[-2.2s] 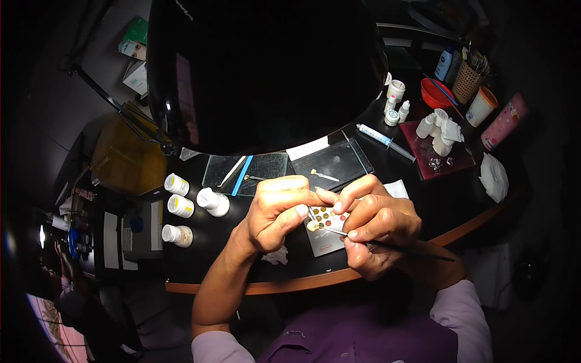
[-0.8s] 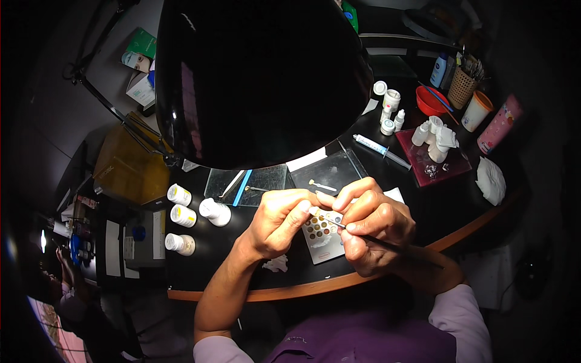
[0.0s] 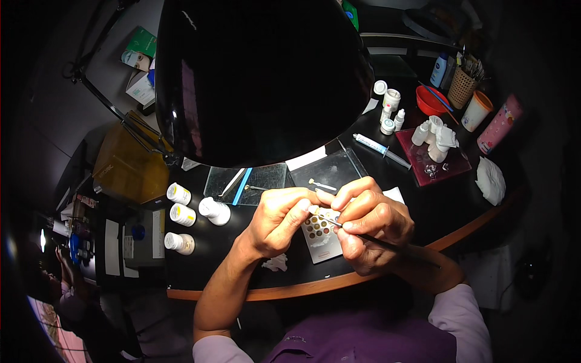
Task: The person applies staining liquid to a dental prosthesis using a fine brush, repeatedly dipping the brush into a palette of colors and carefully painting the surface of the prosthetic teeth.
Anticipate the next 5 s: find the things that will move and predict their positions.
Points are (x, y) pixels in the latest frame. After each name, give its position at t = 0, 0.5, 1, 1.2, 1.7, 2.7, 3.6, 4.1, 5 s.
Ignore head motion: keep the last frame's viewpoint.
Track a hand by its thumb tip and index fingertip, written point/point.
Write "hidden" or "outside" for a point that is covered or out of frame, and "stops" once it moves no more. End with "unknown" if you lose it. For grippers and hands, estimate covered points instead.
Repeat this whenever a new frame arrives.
fine black-handled brush: (379, 241) (379, 242) (378, 242) (379, 243) (377, 243) (377, 249) (379, 257) (381, 253) (380, 253)
ceramic tooth crown: (314, 210) (313, 210) (313, 210) (313, 211) (314, 209) (305, 222) (304, 232) stops
left hand: (308, 203)/(326, 199) (309, 203)/(326, 200) (308, 203)/(322, 200) (309, 204)/(323, 200) (310, 202)/(322, 206) (301, 206)/(323, 199) (297, 219)/(321, 205) stops
right hand: (344, 224)/(350, 227) (343, 224)/(351, 226) (344, 224)/(350, 227) (342, 227)/(350, 228) (341, 226)/(349, 226) (339, 235)/(352, 235) (341, 241)/(352, 243) stops

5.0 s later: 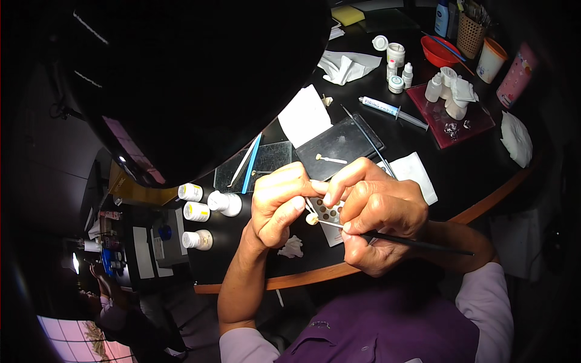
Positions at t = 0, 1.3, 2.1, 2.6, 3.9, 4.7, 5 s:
fine black-handled brush: (396, 239) (393, 237) (396, 239) (396, 239) (395, 238) (395, 237) (380, 248)
ceramic tooth crown: (312, 219) (311, 218) (312, 218) (313, 218) (313, 217) (311, 215) (295, 219)
left hand: (302, 206)/(324, 186) (301, 206)/(325, 184) (301, 206)/(326, 183) (301, 205)/(326, 184) (302, 205)/(326, 185) (301, 203)/(326, 182) (294, 199)/(319, 205)
right hand: (351, 227)/(359, 229) (348, 225)/(354, 227) (352, 226)/(360, 228) (353, 225)/(361, 227) (352, 224)/(358, 226) (354, 224)/(358, 226) (337, 235)/(345, 236)

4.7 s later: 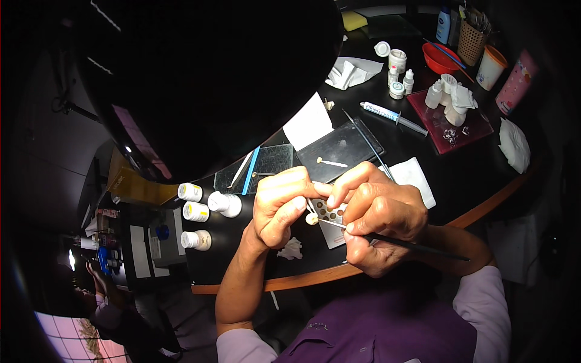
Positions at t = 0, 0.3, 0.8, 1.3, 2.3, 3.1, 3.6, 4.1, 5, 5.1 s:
fine black-handled brush: (393, 240) (379, 251) (353, 260) (353, 261) (352, 259) (357, 257) (377, 244) (350, 253) (400, 194) (405, 198)
ceramic tooth crown: (311, 219) (295, 222) (296, 222) (296, 223) (296, 223) (298, 223) (292, 205) (292, 198) (296, 154) (295, 154)
metal tweezers: (310, 206) (300, 213) (302, 216) (302, 217) (302, 217) (304, 217) hidden hidden (288, 158) (288, 159)
left hand: (301, 206)/(326, 187) (295, 202)/(319, 208) (299, 206)/(332, 199) (300, 204)/(330, 199) (300, 204)/(330, 201) (300, 202)/(330, 199) (291, 182)/(299, 204) (288, 176)/(297, 194) (277, 145)/(295, 160) (277, 146)/(295, 160)
right hand: (353, 227)/(358, 229) (337, 238)/(345, 238) (322, 246)/(324, 246) (322, 248)/(323, 246) (324, 241)/(322, 245) (327, 238)/(326, 241) (339, 227)/(343, 224) (310, 239)/(298, 241) (358, 201)/(359, 192) (368, 203)/(371, 197)

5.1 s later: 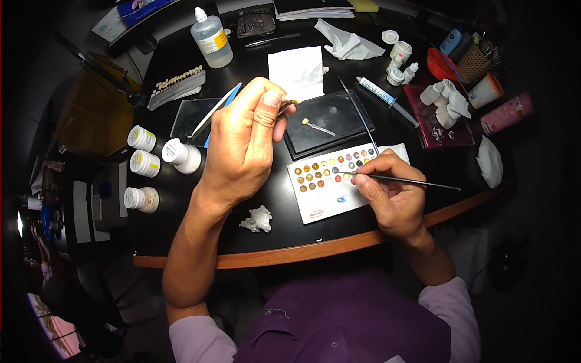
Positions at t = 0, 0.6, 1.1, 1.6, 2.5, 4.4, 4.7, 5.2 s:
fine black-handled brush: (398, 179) (375, 169) (374, 162) (377, 156) (364, 164) (360, 162) (394, 159) (407, 212)
ceramic tooth crown: (295, 102) (292, 80) (303, 86) (306, 89) (311, 93) (310, 93) (307, 107) (303, 168)
metal tweezers: (284, 105) (280, 85) (290, 87) (294, 89) (299, 95) (298, 94) (297, 111) (305, 156)
left hand: (277, 87)/(290, 109) (267, 83)/(275, 95) (276, 84)/(279, 95) (278, 86)/(280, 96) (283, 90)/(284, 99) (282, 90)/(283, 100) (286, 98)/(299, 111) (301, 149)/(323, 153)
right hand: (356, 178)/(360, 172) (334, 177)/(333, 172) (334, 164)/(331, 164) (340, 161)/(338, 160) (327, 173)/(325, 171) (325, 173)/(323, 170) (350, 161)/(349, 159) (364, 192)/(373, 193)

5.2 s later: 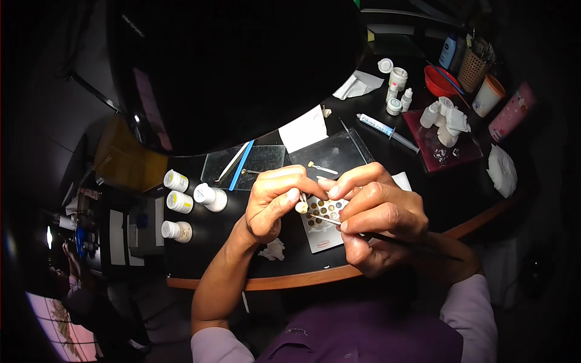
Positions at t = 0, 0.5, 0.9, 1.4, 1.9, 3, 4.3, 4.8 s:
ceramic tooth crown: (301, 207) (302, 218) (303, 219) (303, 219) (302, 221) (304, 223) stops
metal tweezers: (302, 197) (304, 207) stops
left hand: (296, 193)/(320, 193) (298, 206)/(322, 197) (297, 207)/(321, 195) (298, 206)/(322, 196) (294, 207)/(324, 194) (296, 211)/(322, 193) stops
right hand: (346, 224)/(347, 224) (337, 230)/(344, 228) (332, 232)/(342, 228) (336, 229)/(341, 227) (341, 229)/(346, 230) (345, 231)/(347, 232) unknown

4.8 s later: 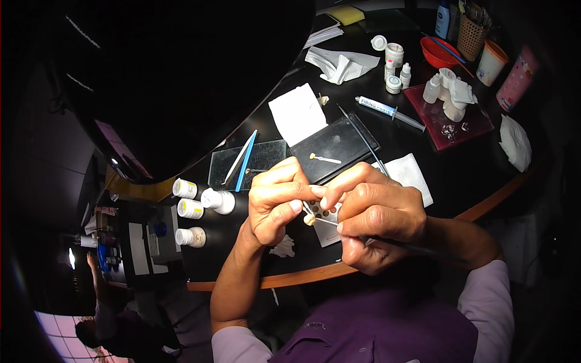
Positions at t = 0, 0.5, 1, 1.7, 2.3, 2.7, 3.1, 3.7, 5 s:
fine black-handled brush: (392, 241) (393, 242) (392, 242) (406, 219) (393, 218) (367, 238) (389, 198) (339, 152) (360, 154)
ceramic tooth crown: (310, 220) (309, 219) (309, 219) (319, 210) (328, 204) (318, 182) (309, 163) (295, 148) (301, 145)
metal tweezers: (306, 207) (306, 206) (306, 208) (315, 202) (321, 196) (318, 186) (302, 161) (288, 149) (287, 155)
left hand: (299, 208)/(324, 186) (298, 209)/(325, 186) (299, 208)/(325, 186) (306, 199)/(317, 185) (310, 194)/(319, 181) (304, 180)/(310, 172) (294, 160)/(293, 163) (282, 147)/(283, 144) (304, 160)/(298, 148)
right hand: (345, 225)/(344, 228) (347, 227)/(347, 229) (346, 228)/(346, 229) (366, 217)/(370, 217) (355, 212)/(356, 209) (334, 228)/(328, 224) (356, 183)/(356, 180) (324, 152)/(322, 145) (317, 150)/(319, 144)

